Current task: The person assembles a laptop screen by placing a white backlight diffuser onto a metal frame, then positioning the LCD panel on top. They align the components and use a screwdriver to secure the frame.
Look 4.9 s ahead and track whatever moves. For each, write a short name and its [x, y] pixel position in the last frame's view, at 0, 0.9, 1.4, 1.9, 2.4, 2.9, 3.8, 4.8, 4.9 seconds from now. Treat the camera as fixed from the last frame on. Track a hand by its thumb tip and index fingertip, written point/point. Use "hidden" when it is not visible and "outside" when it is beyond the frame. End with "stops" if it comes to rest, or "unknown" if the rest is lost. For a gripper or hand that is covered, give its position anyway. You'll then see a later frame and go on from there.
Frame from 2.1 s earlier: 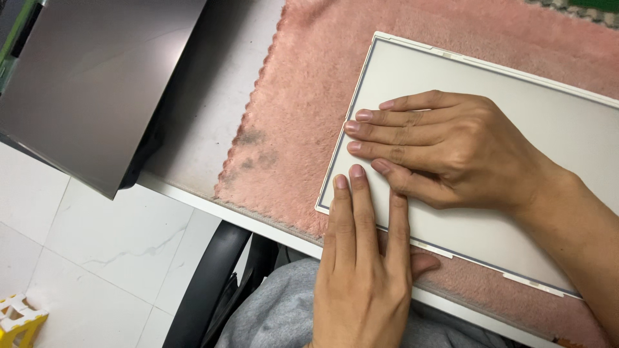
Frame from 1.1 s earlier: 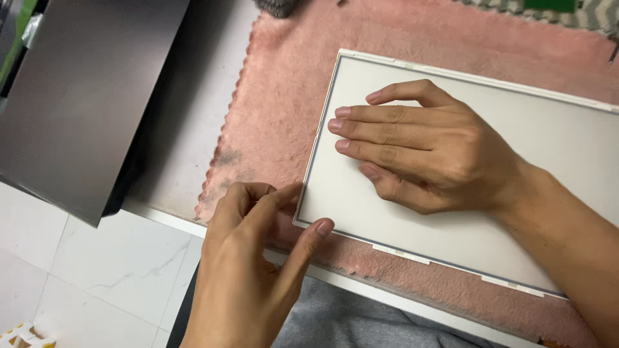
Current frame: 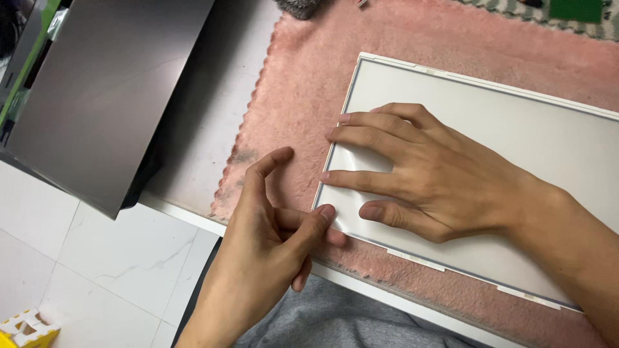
white backlight diffuser panel: [486, 184] [484, 184] [515, 187] [509, 194] [501, 191] [499, 189] [539, 203] [483, 178] [482, 178]
left hand: [329, 213]/[299, 163] [278, 199]/[281, 198] [383, 252]/[389, 210] [343, 166]/[333, 139] [334, 177]/[335, 155] [335, 189]/[331, 159] [317, 171]/[317, 133] [326, 153]/[336, 137] [325, 152]/[333, 136]
right hand: [362, 219]/[325, 187] [372, 168]/[364, 162] [485, 210]/[467, 171] outside outside outside outside [484, 326]/[483, 264] outside/[474, 332]

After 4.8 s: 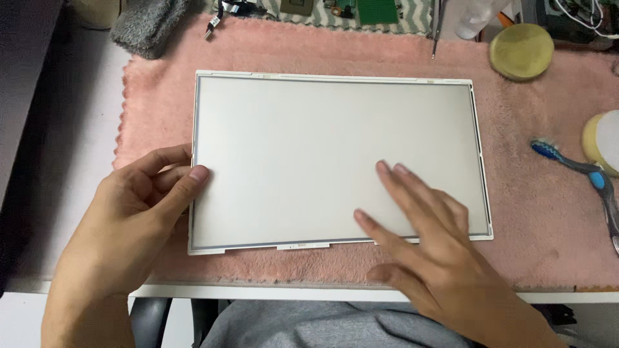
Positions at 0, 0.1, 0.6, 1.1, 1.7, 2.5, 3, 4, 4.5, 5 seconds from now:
white backlight diffuser panel: [340, 161] [341, 162] [350, 145] [369, 168] [375, 155] [358, 160] [382, 162] [391, 173] [352, 156] [346, 178]
left hand: [202, 177]/[214, 159] [202, 176]/[212, 158] [188, 167]/[200, 142] [186, 177]/[198, 140] [188, 210]/[194, 130] [185, 172]/[187, 144] [207, 197]/[167, 184] [207, 203]/[171, 190] [165, 172]/[155, 140] [168, 172]/[161, 137]
right hand: [371, 286]/[354, 233] [375, 311]/[366, 294] [507, 170]/[528, 142] [569, 220]/[574, 159] [566, 223]/[591, 151] [513, 190]/[557, 134] [525, 156]/outside [609, 145]/outside [533, 270]/[609, 104] [534, 166]/[588, 182]

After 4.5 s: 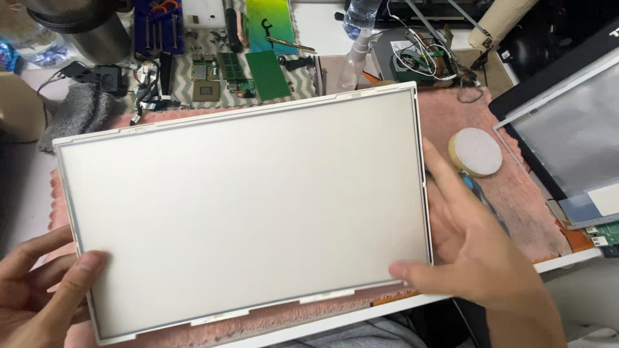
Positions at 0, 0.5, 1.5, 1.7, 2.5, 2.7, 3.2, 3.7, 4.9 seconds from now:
white backlight diffuser panel: [253, 213] [256, 231] [257, 220] [253, 213] [280, 187] [278, 198] [276, 193] [280, 182] [280, 271]
left hand: [97, 261]/[85, 233] [100, 260]/[91, 229] [103, 253]/[106, 229] [97, 254]/[97, 228] [40, 204]/[33, 194] [35, 208]/[24, 204] [108, 255]/[93, 238] [103, 237]/[80, 229] [67, 283]/[64, 257]
right hand: [395, 273]/[418, 142] [391, 191]/[429, 196] [477, 166]/[446, 221] [440, 175]/[428, 155] [438, 163]/[454, 148] [438, 173]/[457, 158] [427, 195]/[443, 181] [433, 180]/[451, 170] [451, 222]/[469, 205]

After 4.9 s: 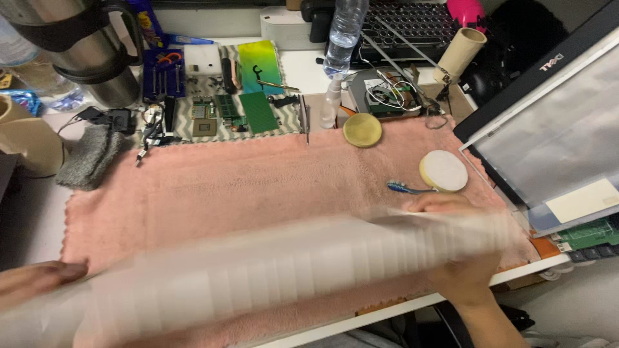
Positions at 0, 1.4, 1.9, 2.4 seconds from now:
white backlight diffuser panel: [271, 280] [231, 265] [223, 265] [237, 271]
right hand: [421, 230]/[434, 214] [417, 276]/[412, 276] [385, 255]/[389, 257] [388, 260]/[388, 256]

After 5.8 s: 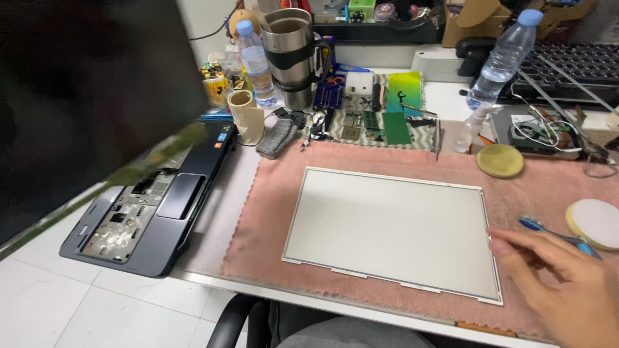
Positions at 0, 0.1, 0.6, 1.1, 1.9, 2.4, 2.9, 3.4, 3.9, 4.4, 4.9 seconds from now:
black LCD panel with green circuit board: hidden [109, 108] [357, 216] [408, 228] [394, 230] [424, 253] [476, 270] [480, 256] [469, 267] [434, 254] [398, 234]
right hand: [500, 249]/[491, 236] [497, 258]/[487, 236] [499, 263]/[468, 233] [534, 270]/[504, 243] [505, 267]/[483, 246] [569, 300]/[549, 288] outside [401, 312]/[381, 225] [591, 281]/[610, 237] outside/[583, 279] [526, 286]/[500, 261]

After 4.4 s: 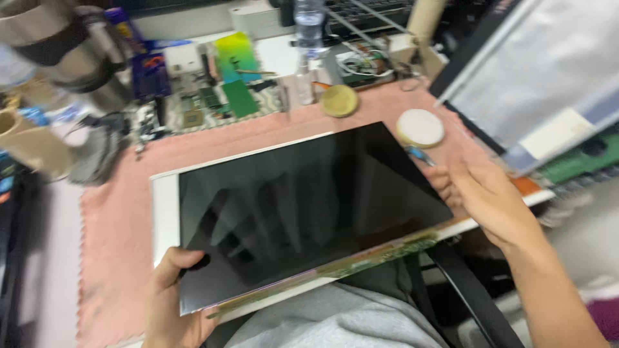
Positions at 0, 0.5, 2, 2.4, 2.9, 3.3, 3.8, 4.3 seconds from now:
black LCD panel with green circuit board: [305, 213] [275, 205] [273, 206] [265, 206] [265, 203] [263, 204] stops
left hand: [201, 258]/[223, 249] [145, 264]/[174, 257] [125, 274]/[143, 249] [160, 292]/[153, 260] [169, 291]/[157, 266] [166, 296]/[156, 268] [168, 297]/[152, 274] [162, 303]/[155, 283]
right hand: [449, 159]/[423, 178] [389, 202]/[368, 189] [381, 203]/[361, 187] [374, 200]/[362, 178] [378, 230]/[375, 190] [374, 232]/[370, 192] [375, 236]/[365, 202] [376, 221]/[372, 212]

